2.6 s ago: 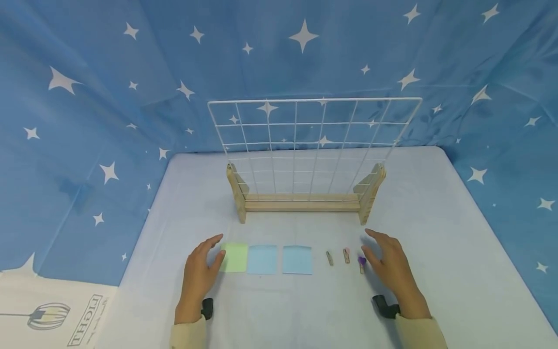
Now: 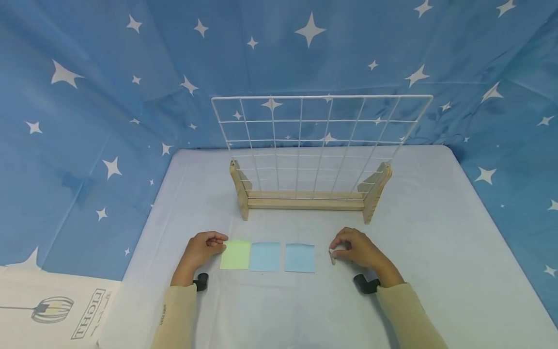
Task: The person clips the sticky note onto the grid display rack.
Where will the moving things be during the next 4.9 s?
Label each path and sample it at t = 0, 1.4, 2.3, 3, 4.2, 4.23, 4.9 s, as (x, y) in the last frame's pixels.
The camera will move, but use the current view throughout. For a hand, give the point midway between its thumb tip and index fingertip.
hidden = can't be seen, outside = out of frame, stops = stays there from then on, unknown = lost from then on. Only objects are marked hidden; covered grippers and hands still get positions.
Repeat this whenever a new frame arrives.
green sticky note: (235, 255) (232, 256) (229, 252) (230, 246) (234, 235) (234, 235) (240, 228)
wooden clip with white heart: (331, 257) (335, 248) (341, 240) (339, 237) (338, 233) (338, 232) (340, 225)
left hand: (228, 245) (226, 244) (222, 238) (223, 233) (228, 222) (228, 221) (232, 215)
right hand: (337, 253) (342, 245) (347, 233) (345, 232) (343, 227) (343, 227) (346, 219)

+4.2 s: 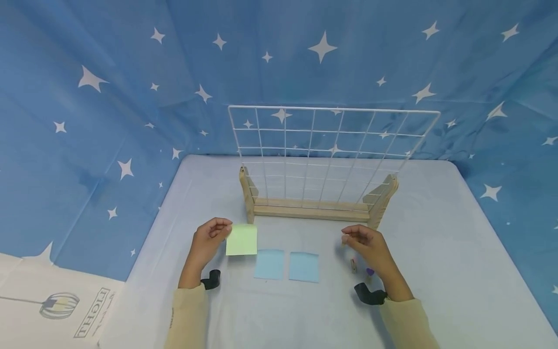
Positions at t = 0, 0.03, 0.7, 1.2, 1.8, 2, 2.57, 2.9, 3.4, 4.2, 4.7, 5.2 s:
green sticky note: (242, 239) (242, 239) (248, 232) (249, 230) (250, 225) (252, 224) (255, 220) (257, 216) (259, 211) (264, 202) (265, 197) (265, 192)
wooden clip with white heart: (344, 241) (344, 241) (346, 233) (347, 229) (345, 225) (344, 223) (344, 220) (344, 216) (346, 211) (343, 201) (341, 194) (339, 189)
left hand: (235, 226) (235, 226) (240, 219) (241, 216) (241, 211) (243, 211) (245, 206) (247, 202) (249, 196) (254, 187) (255, 182) (254, 177)
right hand: (348, 236) (348, 236) (351, 228) (352, 224) (350, 220) (350, 219) (348, 215) (350, 212) (352, 206) (349, 197) (347, 190) (345, 185)

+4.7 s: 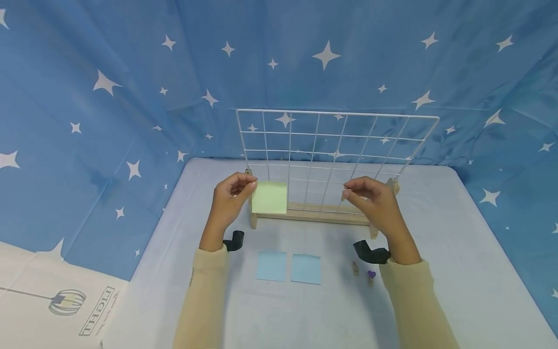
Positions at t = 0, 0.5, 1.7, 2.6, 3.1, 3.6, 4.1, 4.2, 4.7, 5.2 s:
green sticky note: (269, 198) (270, 193) (274, 185) (276, 173) (277, 165) (278, 158) (278, 152) stops
wooden clip with white heart: (344, 196) (342, 191) (329, 181) (323, 173) (317, 167) (311, 158) (303, 150) (301, 149) (293, 139) (290, 135)
left hand: (260, 183) (259, 179) (264, 169) (265, 157) (267, 150) (266, 142) (265, 137) stops
right hand: (350, 192) (348, 187) (336, 176) (328, 169) (324, 162) (317, 154) (310, 146) (308, 144) (301, 134) (298, 129)

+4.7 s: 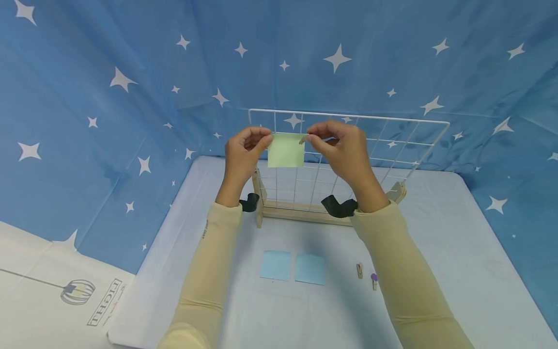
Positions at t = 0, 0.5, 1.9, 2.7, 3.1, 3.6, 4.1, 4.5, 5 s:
wooden clip with white heart: (303, 140) (301, 135) (288, 130) stops
left hand: (275, 134) (276, 134) (277, 133) (277, 130) (275, 129) (266, 133) (269, 147) (271, 155) (270, 164)
right hand: (312, 135) (309, 130) (291, 123) (290, 121) (294, 122) (307, 130) (317, 142) (323, 153) (330, 167)

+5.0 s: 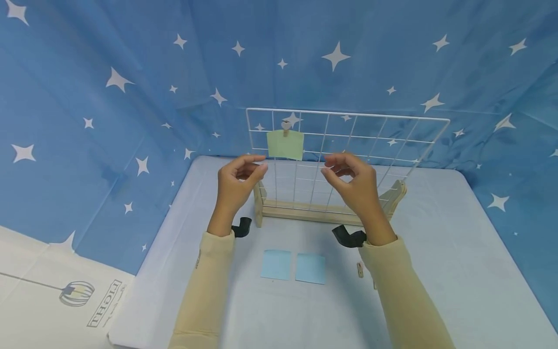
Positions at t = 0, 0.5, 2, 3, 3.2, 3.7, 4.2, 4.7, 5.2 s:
left hand: (268, 164) (272, 173) (273, 195) (274, 212) (274, 214) (275, 223) (276, 230) (275, 236) (271, 243)
right hand: (329, 166) (336, 177) (349, 200) (357, 220) (358, 223) (360, 232) (365, 243) (370, 251) (370, 257)

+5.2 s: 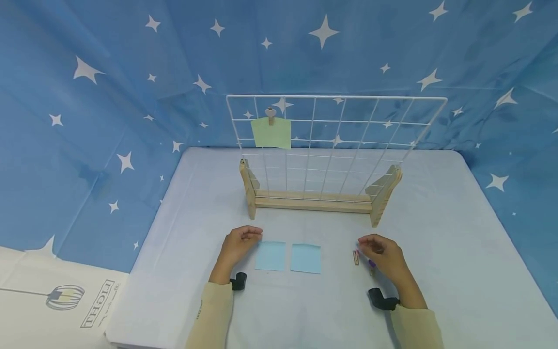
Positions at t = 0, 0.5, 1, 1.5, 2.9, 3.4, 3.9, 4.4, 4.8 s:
blue sticky note: (270, 256) (270, 256) (270, 256) (272, 255) (263, 248) (265, 244) (270, 240) (273, 236) (281, 235)
wooden clip with pink heart: (356, 257) (356, 257) (355, 257) (357, 256) (362, 247) (366, 243) (366, 240) stops
left hand: (265, 236) (265, 242) (266, 242) (265, 242) (257, 234) (259, 231) (263, 227) (264, 223) (272, 222)
right hand: (366, 246) (361, 252) (361, 254) (364, 254) (370, 243) (373, 241) (372, 237) stops

